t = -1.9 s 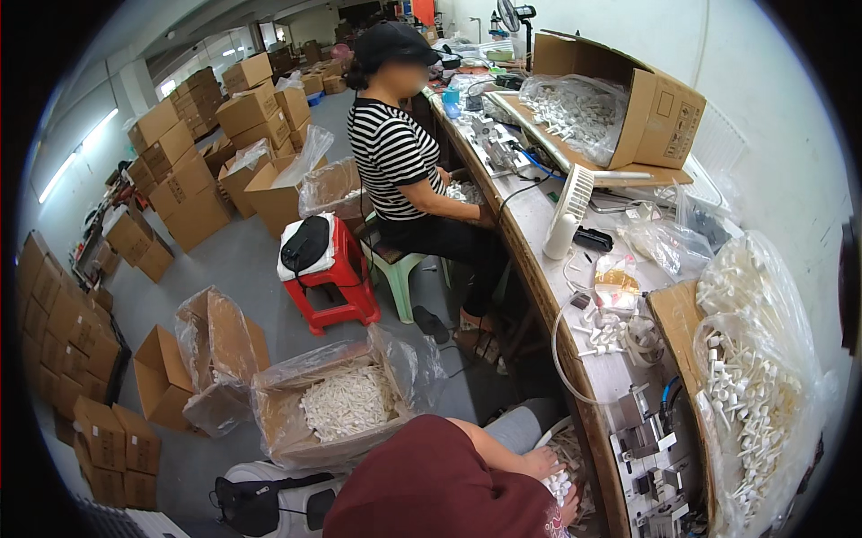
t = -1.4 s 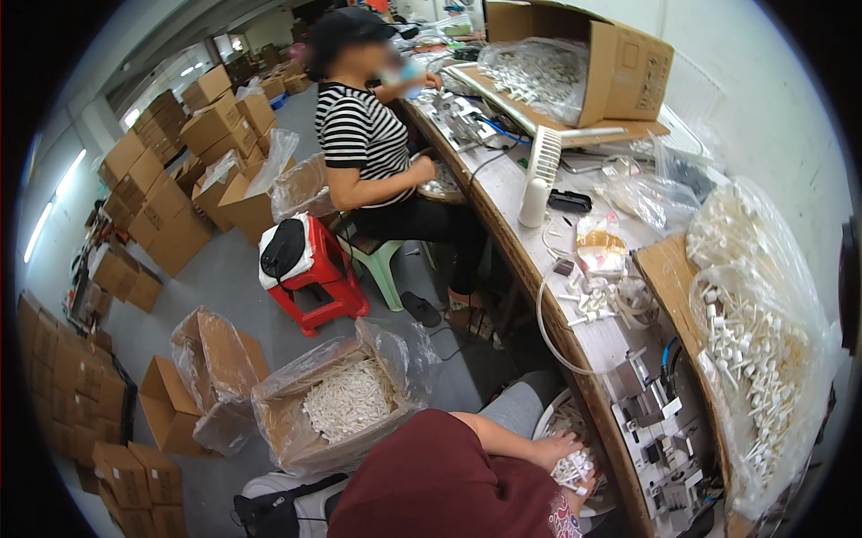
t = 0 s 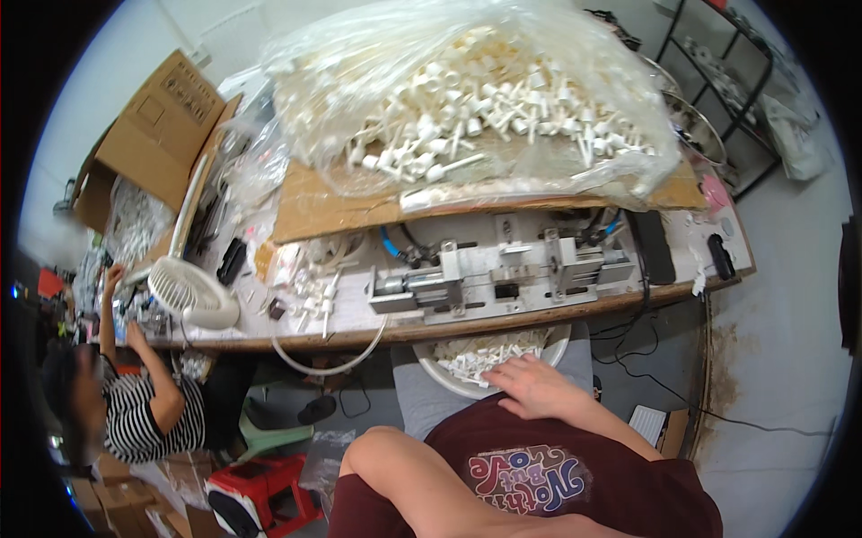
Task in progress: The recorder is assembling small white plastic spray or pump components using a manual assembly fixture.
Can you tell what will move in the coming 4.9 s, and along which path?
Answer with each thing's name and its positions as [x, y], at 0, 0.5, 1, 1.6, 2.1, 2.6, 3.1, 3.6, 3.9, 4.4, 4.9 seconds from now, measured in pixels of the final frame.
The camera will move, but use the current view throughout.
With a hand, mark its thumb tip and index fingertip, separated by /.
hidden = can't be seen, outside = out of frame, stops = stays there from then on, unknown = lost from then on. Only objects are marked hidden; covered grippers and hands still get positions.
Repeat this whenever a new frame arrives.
white plastic nozzle with long stem: hidden hidden hidden hidden hidden hidden hidden hidden [455, 154] [494, 279] [503, 270]
right hand: [503, 406]/[487, 382] [503, 409]/[486, 381] [506, 408]/[487, 383] [412, 192]/[397, 160] [422, 140]/[418, 123] [457, 145]/[454, 128] [488, 149]/[485, 126] [498, 166]/[497, 154] [503, 159]/[506, 142] [572, 164]/[569, 150] [559, 191]/[565, 175]

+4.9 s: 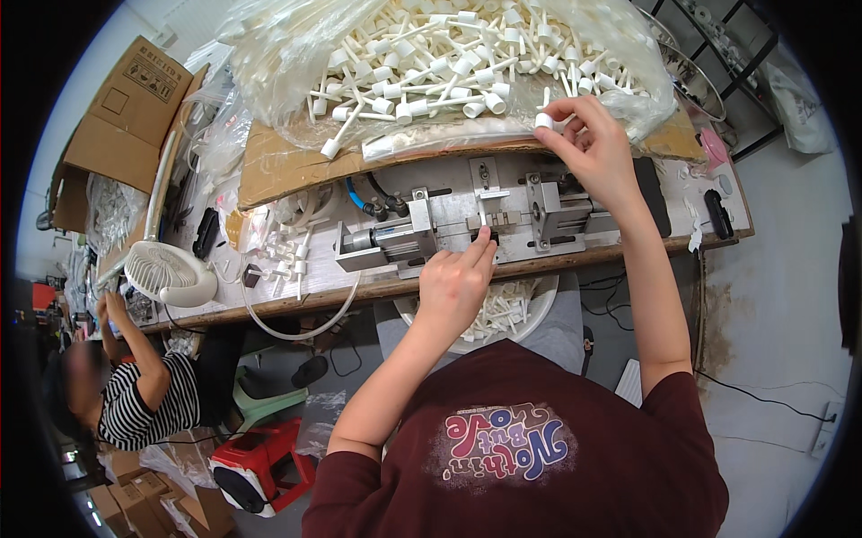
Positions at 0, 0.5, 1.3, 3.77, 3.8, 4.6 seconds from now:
white plastic nozzle with long stem: [483, 219] [484, 239] hidden hidden hidden hidden
white plastic nozzle with long stem: [544, 114] [512, 238] [484, 239] hidden hidden hidden
white plastic nozzle with long stem: hidden hidden hidden [482, 222] [481, 219] [493, 258]
white plastic nozzle with long stem: hidden hidden hidden [441, 88] [441, 86] [486, 227]
left hand: [487, 268]/[491, 245] [474, 207]/[467, 191] [439, 113]/[431, 107] [438, 98]/[436, 80] [437, 96]/[435, 79] [487, 280]/[493, 257]
right hand: [542, 133]/[550, 116] [522, 267]/[521, 247] [487, 259]/[487, 235] [497, 268]/[493, 257] [495, 266]/[490, 255] [473, 116]/[480, 93]

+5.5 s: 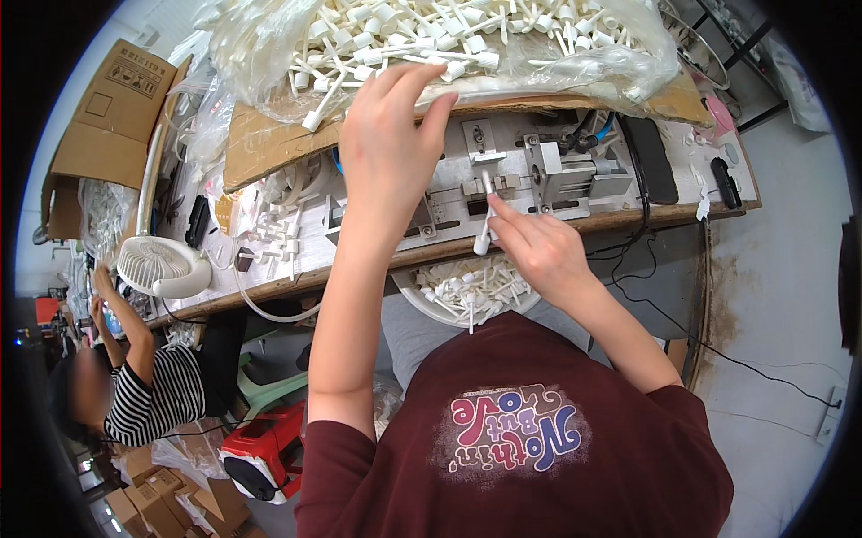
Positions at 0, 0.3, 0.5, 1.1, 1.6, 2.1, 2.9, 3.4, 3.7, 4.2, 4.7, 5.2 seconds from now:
white plastic nozzle with long stem: [488, 187] [478, 179] [477, 183] [489, 228] hidden hidden hidden hidden hidden hidden hidden hidden
white plastic nozzle with long stem: [453, 69] [464, 66] [469, 74] [479, 185] [479, 182] [486, 253] hidden hidden hidden hidden hidden hidden
white plastic nozzle with long stem: hidden hidden hidden [464, 70] [500, 137] [479, 184] [478, 242] hidden hidden hidden hidden hidden
white plastic nozzle with long stem: hidden hidden hidden [429, 69] [429, 69] [435, 65] [479, 181] [479, 180] [479, 176] [482, 176] hidden hidden
white plastic nozzle with long stem: hidden hidden hidden hidden hidden hidden hidden hidden hidden [554, 1] [464, 128] [464, 191]
white plastic nozzle with long stem: hidden hidden hidden hidden hidden hidden hidden hidden hidden hidden [476, 151] [488, 230]
left hand: [450, 95]/[441, 73] [473, 76]/[465, 59] [487, 87]/[471, 65] [487, 242]/[487, 216] [487, 236]/[488, 215] [448, 72]/[424, 60] [483, 220]/[480, 193] [483, 239]/[485, 219] [488, 235]/[490, 215] [500, 232]/[492, 198] [475, 155]/[488, 169] [475, 209]/[493, 222]
right hand: [511, 242]/[504, 224] [493, 229]/[489, 219] [493, 231]/[489, 218] [471, 78]/[465, 59] [503, 171]/[500, 143] [500, 236]/[492, 223] [446, 33]/outside [461, 44]/[442, 11] [472, 32]/[466, 7] outside [511, 137]/[510, 109] [494, 269]/[495, 242]

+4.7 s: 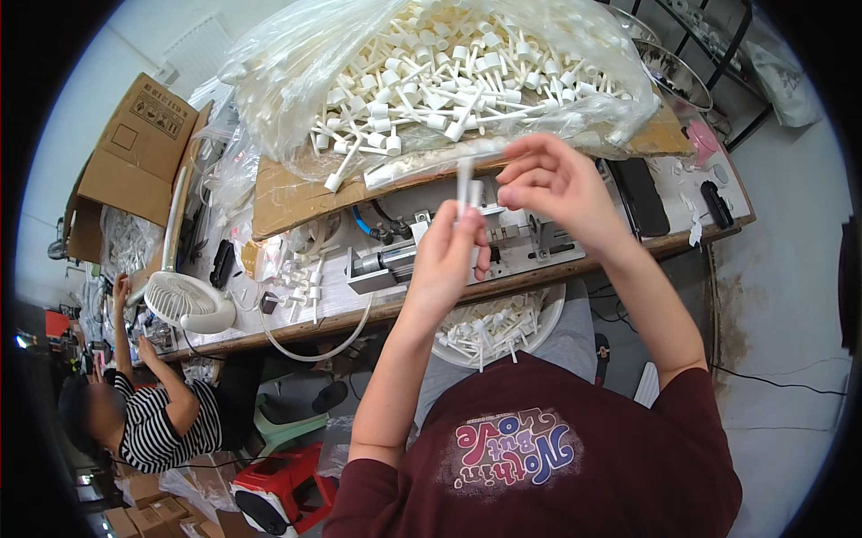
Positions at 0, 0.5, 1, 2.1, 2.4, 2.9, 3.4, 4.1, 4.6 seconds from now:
white plastic nozzle with long stem: [465, 188] [467, 244] [436, 265] [482, 233] [481, 238] hidden hidden hidden hidden
white plastic nozzle with long stem: [475, 208] [490, 277] [481, 231] hidden hidden hidden hidden hidden hidden
white plastic nozzle with long stem: [461, 120] [461, 120] [461, 120] [463, 135] [494, 181] [481, 233] [484, 252] hidden hidden
white plastic nozzle with long stem: hidden hidden hidden hidden hidden hidden [458, 124] [482, 238] [484, 239]
white plastic nozzle with long stem: hidden hidden hidden hidden hidden hidden hidden [474, 104] [518, 201]
left hand: [475, 212]/[487, 223] [478, 259]/[495, 270] [456, 277]/[447, 242] [488, 281]/[491, 262] [494, 278]/[489, 258] [481, 124]/[480, 111] [456, 141]/[452, 123] [493, 287]/[493, 267] [500, 273]/[489, 254]
right hand: [503, 196]/[501, 170] [497, 311]/[496, 287] [501, 282]/[499, 271] [457, 148]/[465, 130] [500, 212]/[498, 189] [502, 281]/[493, 269] [494, 260]/[494, 242] [479, 112]/[472, 98] [524, 233]/[523, 207]

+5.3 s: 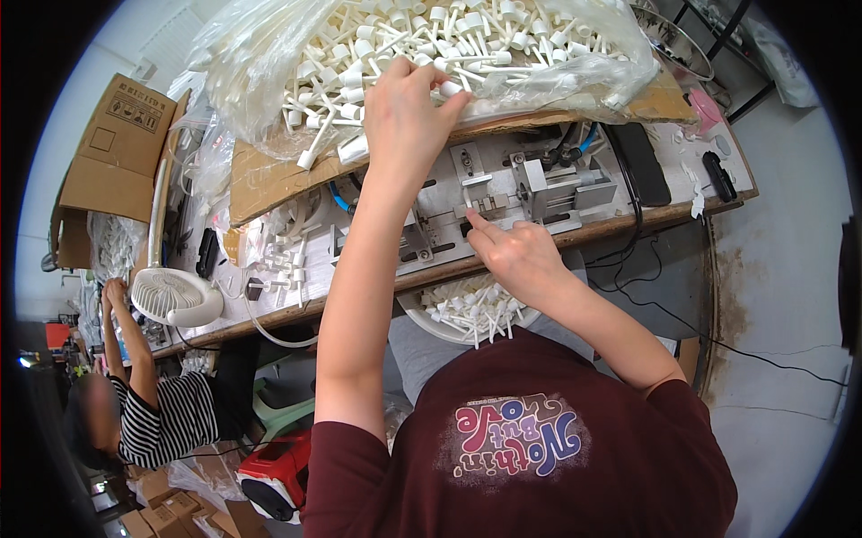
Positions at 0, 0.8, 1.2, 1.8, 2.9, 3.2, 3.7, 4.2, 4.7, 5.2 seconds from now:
white plastic nozzle with long stem: [450, 87] [486, 195] [488, 184] hidden hidden hidden hidden hidden hidden hidden
white plastic nozzle with long stem: hidden hidden hidden hidden [456, 222] [471, 198] [472, 201] [471, 217] hidden hidden
white plastic nozzle with long stem: hidden hidden hidden hidden [519, 134] [519, 182] [516, 209] [489, 272] [472, 204] hidden
white plastic nozzle with long stem: hidden hidden hidden hidden [594, 111] [598, 158] [591, 182] [556, 195] [536, 188] [513, 220]
white plastic nozzle with long stem: hidden hidden hidden hidden hidden [567, 184] [563, 209] [543, 232] [536, 235] [534, 255]
left hand: [462, 100]/[439, 90] [493, 248]/[489, 240] [497, 236]/[493, 232] [506, 213]/[472, 169] [481, 247]/[470, 225] [485, 253]/[484, 230] [486, 252]/[485, 234] [508, 277]/[508, 243] [484, 255]/[482, 233] [507, 266]/[507, 231]
right hand: [487, 251]/[483, 239] [549, 75]/[525, 56] [539, 63]/[529, 54] [525, 54]/[507, 38] [561, 117]/[552, 112] [557, 164]/[557, 154] [553, 191]/[551, 182] [533, 208]/[528, 205] [531, 210]/[533, 200] [524, 247]/[519, 230]

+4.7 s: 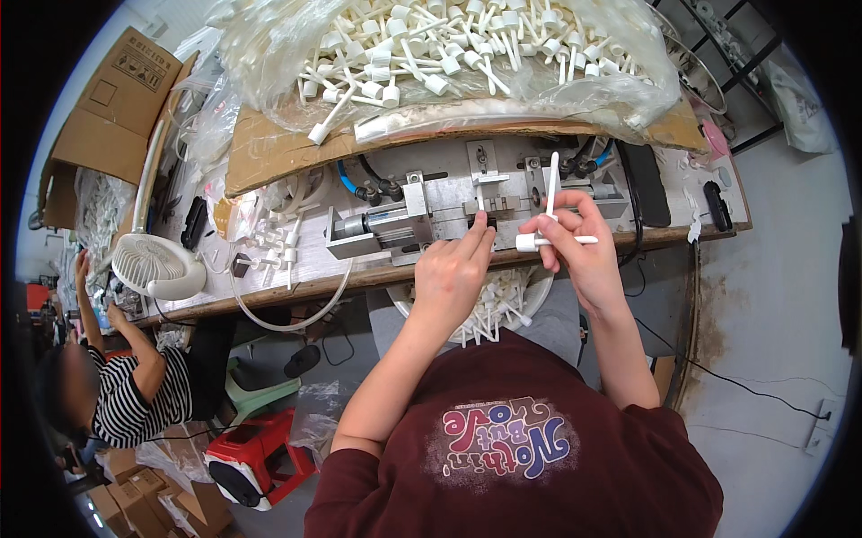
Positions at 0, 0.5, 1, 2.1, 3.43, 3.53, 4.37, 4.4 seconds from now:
white plastic nozzle with long stem: [551, 195] [522, 223] [518, 235] [510, 212] [478, 202] [482, 219] hidden hidden
white plastic nozzle with long stem: [545, 242] [540, 261] [537, 278] [480, 229] [460, 245] [459, 243] [479, 205] [479, 205]
white plastic nozzle with long stem: hidden hidden hidden hidden hidden hidden [494, 59] [503, 86]
white plastic nozzle with long stem: hidden hidden hidden hidden hidden hidden [527, 77] [531, 97]
left hand: [487, 255]/[487, 233] [511, 269]/[518, 234] [520, 294]/[525, 261] [498, 251]/[488, 221] [471, 280]/[467, 252] [468, 279]/[466, 250] [488, 258]/[487, 233] [487, 260]/[486, 234]
right hand: [544, 216]/[545, 207] [529, 252]/[525, 234] [522, 275]/[516, 274] [512, 268]/[520, 225] [495, 254]/[490, 239] [490, 234]/[490, 217] [520, 83]/[510, 58] [524, 101]/[514, 74]

